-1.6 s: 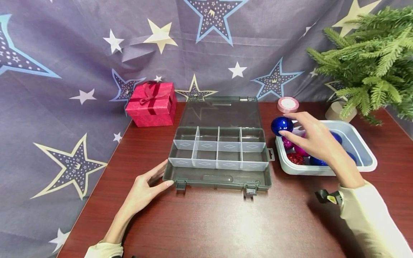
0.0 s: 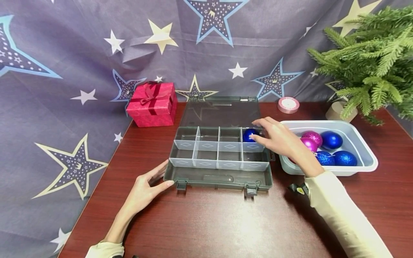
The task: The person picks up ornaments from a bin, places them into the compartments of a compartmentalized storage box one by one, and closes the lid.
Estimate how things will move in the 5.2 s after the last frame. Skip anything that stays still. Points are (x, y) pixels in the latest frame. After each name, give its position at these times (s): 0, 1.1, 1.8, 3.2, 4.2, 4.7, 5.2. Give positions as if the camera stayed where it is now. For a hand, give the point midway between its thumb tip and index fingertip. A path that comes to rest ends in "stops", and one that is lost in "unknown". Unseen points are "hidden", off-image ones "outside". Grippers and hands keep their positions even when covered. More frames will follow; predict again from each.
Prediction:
smooth magenta ball ornament: (308, 146) (308, 146) (305, 146) (296, 138) (267, 130) (250, 130) (239, 130)
right hand: (247, 130) (293, 133) (302, 143) (294, 137) (264, 129) (247, 129) (234, 129)

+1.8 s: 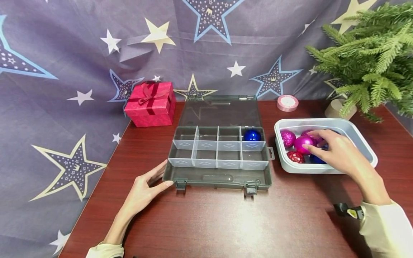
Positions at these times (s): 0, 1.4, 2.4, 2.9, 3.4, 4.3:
smooth magenta ball ornament: (305, 145) (295, 136) (266, 129) (249, 129) (238, 129) (230, 137)
right hand: (301, 142) (293, 136) (263, 128) (246, 128) (233, 128) (231, 130)

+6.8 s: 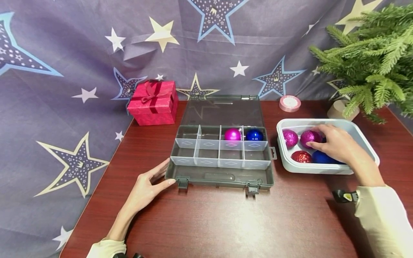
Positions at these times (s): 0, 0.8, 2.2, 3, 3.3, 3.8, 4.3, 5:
glittery pink ball ornament: (310, 139) (311, 133) (274, 124) (243, 124) (233, 125) (219, 126) (214, 127) (211, 136)
right hand: (304, 137) (308, 132) (270, 121) (239, 122) (228, 123) (215, 124) (209, 125) (217, 124)

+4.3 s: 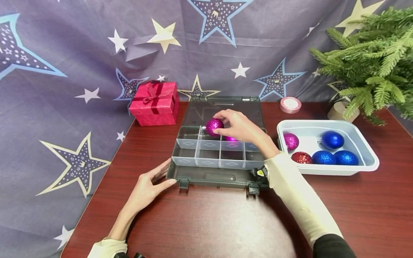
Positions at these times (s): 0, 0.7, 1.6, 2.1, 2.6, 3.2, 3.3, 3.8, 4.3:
glittery pink ball ornament: (215, 128) (212, 136) stops
glittery pink ball ornament: (290, 142) (290, 142) (290, 142) (290, 142) (290, 141) (290, 139) (290, 139) (295, 135) (293, 130)
right hand: (211, 125) (218, 125) (277, 129) (289, 134) (288, 137) (285, 137) (285, 136) (292, 133) (292, 128)

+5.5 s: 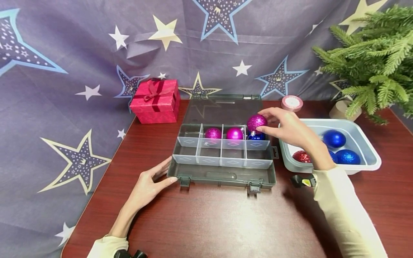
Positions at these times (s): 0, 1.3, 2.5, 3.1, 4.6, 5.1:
glittery pink ball ornament: (257, 124) (219, 124) (199, 124) (195, 123) (189, 134) (189, 134)
right hand: (254, 122) (214, 121) (194, 121) (191, 120) (211, 122) (253, 124)

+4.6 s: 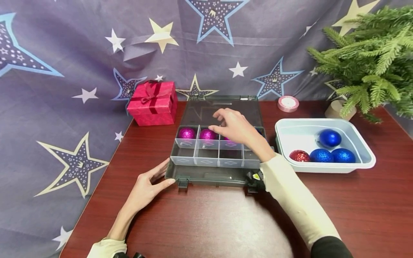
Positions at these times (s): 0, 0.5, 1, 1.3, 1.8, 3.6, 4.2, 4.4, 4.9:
satin blue ball ornament: (330, 138) (330, 138) (330, 138) (330, 138) (329, 139) (313, 137) (299, 133) (298, 131) (286, 133)
right hand: (208, 123) (249, 124) (290, 130) (306, 132) (322, 134) (309, 136) (298, 131) (297, 130) (285, 132)

